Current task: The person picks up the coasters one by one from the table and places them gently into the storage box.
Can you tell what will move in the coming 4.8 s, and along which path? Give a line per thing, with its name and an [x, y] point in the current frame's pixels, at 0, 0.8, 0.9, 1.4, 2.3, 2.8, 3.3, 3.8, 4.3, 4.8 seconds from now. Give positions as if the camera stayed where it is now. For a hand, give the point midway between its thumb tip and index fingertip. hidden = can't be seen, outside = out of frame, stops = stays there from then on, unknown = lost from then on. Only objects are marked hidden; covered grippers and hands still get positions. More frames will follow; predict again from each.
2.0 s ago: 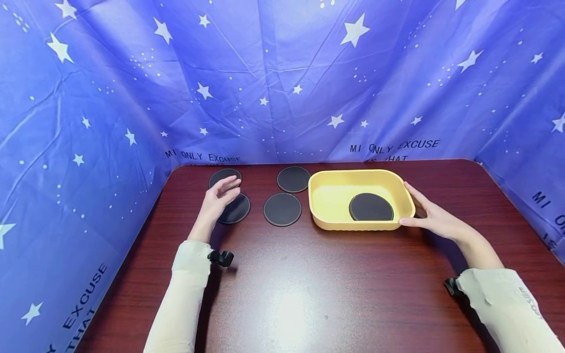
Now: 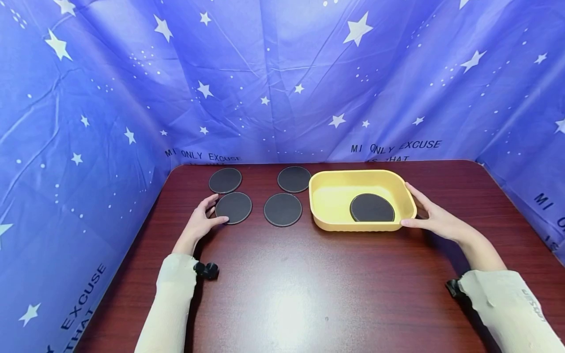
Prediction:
round black coaster: [233, 208] [234, 208] [233, 207] [232, 205] [228, 200] [244, 196] [255, 191] [263, 189] [278, 187] [299, 188]
left hand: [224, 206] [231, 210] [231, 210] [227, 206] [215, 204] [229, 199] [240, 194] [248, 190] [263, 188] [284, 187]

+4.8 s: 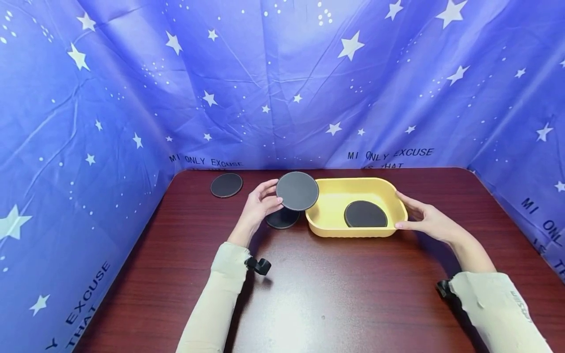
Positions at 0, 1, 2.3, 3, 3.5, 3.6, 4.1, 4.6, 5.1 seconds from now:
round black coaster: [298, 191] [316, 193] [343, 196] [353, 205] [357, 209] [359, 211] [364, 215] stops
left hand: [283, 190] [302, 191] [330, 192] [343, 198] [346, 203] [347, 204] [353, 208] [357, 208] [358, 202]

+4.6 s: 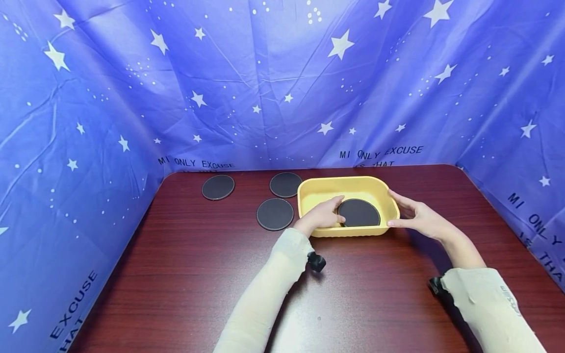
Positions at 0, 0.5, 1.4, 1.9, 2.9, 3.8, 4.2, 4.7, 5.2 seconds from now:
left hand: [350, 207] [351, 201] [352, 194] [337, 184] [283, 188] [269, 202] [270, 207] [275, 212] [278, 213]

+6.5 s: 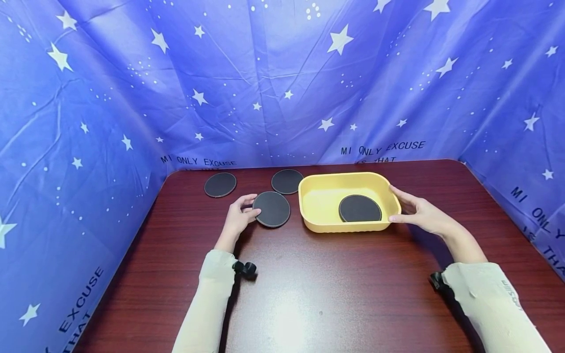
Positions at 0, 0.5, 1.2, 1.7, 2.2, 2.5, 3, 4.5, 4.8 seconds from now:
round black coaster: [271, 209] [270, 205] [274, 198] [285, 197] [299, 196] [307, 196] [321, 196] [356, 206] [358, 208]
left hand: [262, 203] [260, 200] [263, 194] [273, 192] [287, 190] [296, 189] [309, 189] [345, 197] [347, 198]

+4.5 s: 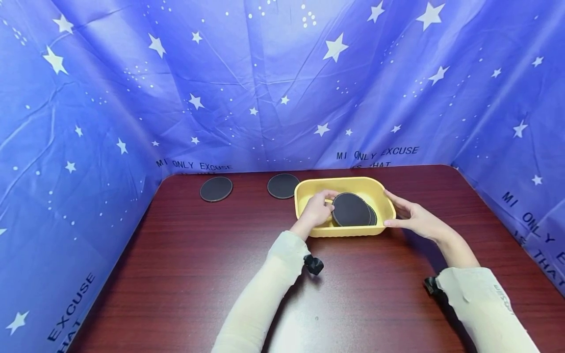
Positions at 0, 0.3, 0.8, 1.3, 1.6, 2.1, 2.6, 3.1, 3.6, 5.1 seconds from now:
left hand: [341, 201] [343, 202] [347, 205] [347, 206] [346, 204] [343, 196] [335, 188] [309, 179] [278, 177] [213, 179]

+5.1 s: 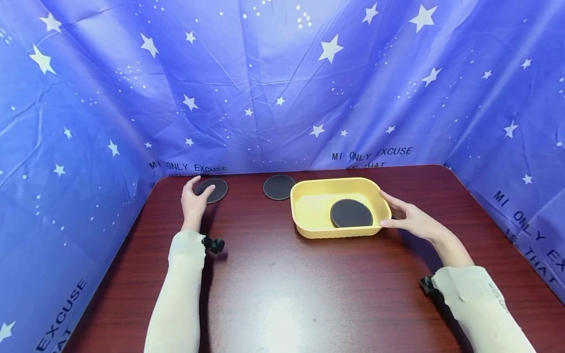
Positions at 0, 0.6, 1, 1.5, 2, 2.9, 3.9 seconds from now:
round black coaster: [211, 190] [211, 191] [212, 190] [213, 193] [212, 195] [224, 201] [242, 199]
left hand: [208, 181] [208, 192] [211, 193] [210, 195] [205, 197] [210, 201] [227, 199]

